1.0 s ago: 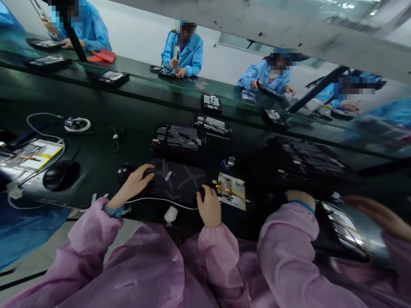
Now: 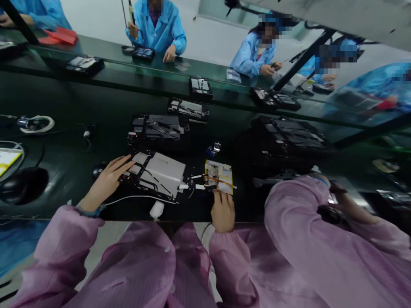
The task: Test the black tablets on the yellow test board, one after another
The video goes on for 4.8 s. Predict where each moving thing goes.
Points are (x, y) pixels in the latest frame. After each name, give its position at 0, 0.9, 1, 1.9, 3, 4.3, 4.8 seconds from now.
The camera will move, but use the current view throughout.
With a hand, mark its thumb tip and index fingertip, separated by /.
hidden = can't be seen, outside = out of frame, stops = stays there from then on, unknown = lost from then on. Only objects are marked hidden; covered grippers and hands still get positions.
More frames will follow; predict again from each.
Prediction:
black tablet: (157, 175) (160, 176) (159, 175) (159, 176) (158, 177) (207, 76) (191, 95)
blue pen: hidden (197, 195) (196, 193) (193, 191) (223, 201) stops
left hand: (117, 176)/(136, 162) (128, 172)/(132, 164) (128, 172)/(132, 165) (128, 171)/(132, 164) (135, 188)/(135, 172) (134, 145)/(135, 135) (139, 151)/(138, 134)
right hand: (215, 198)/(209, 189) (182, 185)/(182, 194) (181, 185)/(181, 194) (179, 186)/(180, 192) (186, 195)/(191, 184) (236, 119)/(239, 114) unknown

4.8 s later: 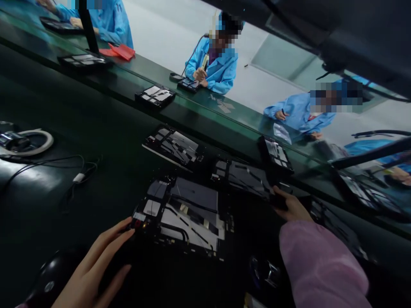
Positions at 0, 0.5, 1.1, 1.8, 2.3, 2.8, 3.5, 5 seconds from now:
black tablet: (190, 243) (155, 179) stops
black tablet: (185, 214) (185, 214) (182, 223) outside outside outside outside outside
left hand: (122, 264)/(133, 231) (121, 259)/(124, 220) (115, 264)/(125, 227) outside outside/(62, 304) outside outside unknown

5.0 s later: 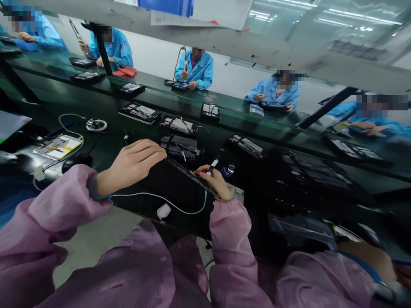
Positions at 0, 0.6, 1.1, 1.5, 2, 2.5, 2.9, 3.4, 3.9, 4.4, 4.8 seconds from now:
black tablet: (180, 177) (181, 187) (184, 177) (175, 182) (174, 183) (168, 174) stops
left hand: (153, 158)/(168, 159) (156, 178)/(164, 179) (163, 153)/(165, 153) (161, 156)/(163, 156) (149, 188)/(159, 171) (212, 188)/(218, 184) (219, 183)/(223, 184) (213, 187)/(216, 189) (210, 188)/(213, 190) stops
right hand: (199, 172)/(196, 170) (193, 177)/(192, 176) (223, 179)/(219, 180) (210, 183)/(206, 182) (205, 185)/(202, 183) (222, 187)/(218, 187) (236, 192)/(236, 186) (222, 197)/(219, 198) (215, 201)/(220, 190) stops

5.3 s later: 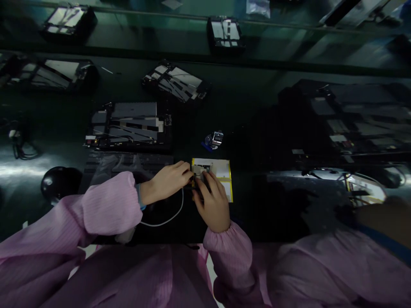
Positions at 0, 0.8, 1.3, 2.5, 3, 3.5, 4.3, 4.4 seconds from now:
left hand: (188, 179)/(189, 176) (189, 179)/(191, 176) (201, 193)/(205, 186) (172, 191)/(177, 189) (149, 171)/(166, 175) (167, 186)/(169, 186) (165, 185)/(164, 183) (167, 183)/(165, 182)
right hand: (196, 190)/(196, 178) (195, 189)/(193, 178) (260, 201)/(250, 178) (218, 197)/(215, 193) unknown

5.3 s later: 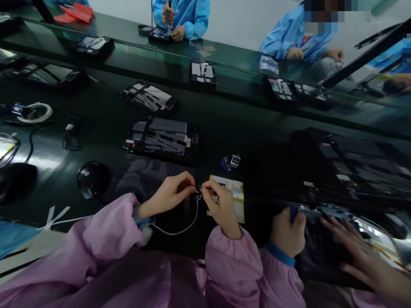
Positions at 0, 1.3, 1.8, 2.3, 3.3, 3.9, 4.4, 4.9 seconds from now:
black tablet: (149, 98) (149, 98) (149, 98) (149, 98) (149, 98) (113, 86) (107, 77) (123, 78)
white cable: (178, 233) (178, 232) (178, 231) (180, 232) (152, 224) stops
left hand: (194, 188)/(194, 186) (193, 189)/(198, 189) (193, 194)/(196, 194) (197, 195)/(197, 196) (100, 138)/(108, 131) (100, 130)/(104, 124) (103, 96)/(103, 92) (88, 111)/(99, 107)
right hand: (204, 188)/(202, 193) (204, 192)/(201, 197) (202, 195)/(200, 200) (201, 192)/(199, 197) (174, 105)/(185, 97) (123, 91)/(134, 82) (123, 80)/(132, 80) (154, 65)/(163, 59)

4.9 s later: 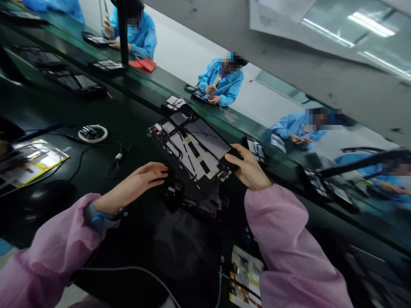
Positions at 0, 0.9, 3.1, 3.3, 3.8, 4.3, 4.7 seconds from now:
black tablet: (183, 244) (183, 244) (194, 238) (194, 233) (182, 240) stops
black tablet: (191, 149) (197, 186) (203, 191) stops
left hand: (160, 171)/(164, 166) (171, 206)/(172, 183) (194, 222)/(191, 207) (181, 224)/(179, 207) (153, 227)/(154, 215) (148, 219)/(153, 213) (151, 219)/(154, 213)
right hand: (224, 154)/(226, 146) (233, 188)/(232, 186) (263, 272)/(258, 252) (252, 277)/(248, 257) (209, 303)/(209, 286) (197, 282)/(200, 259) outside/(189, 285)

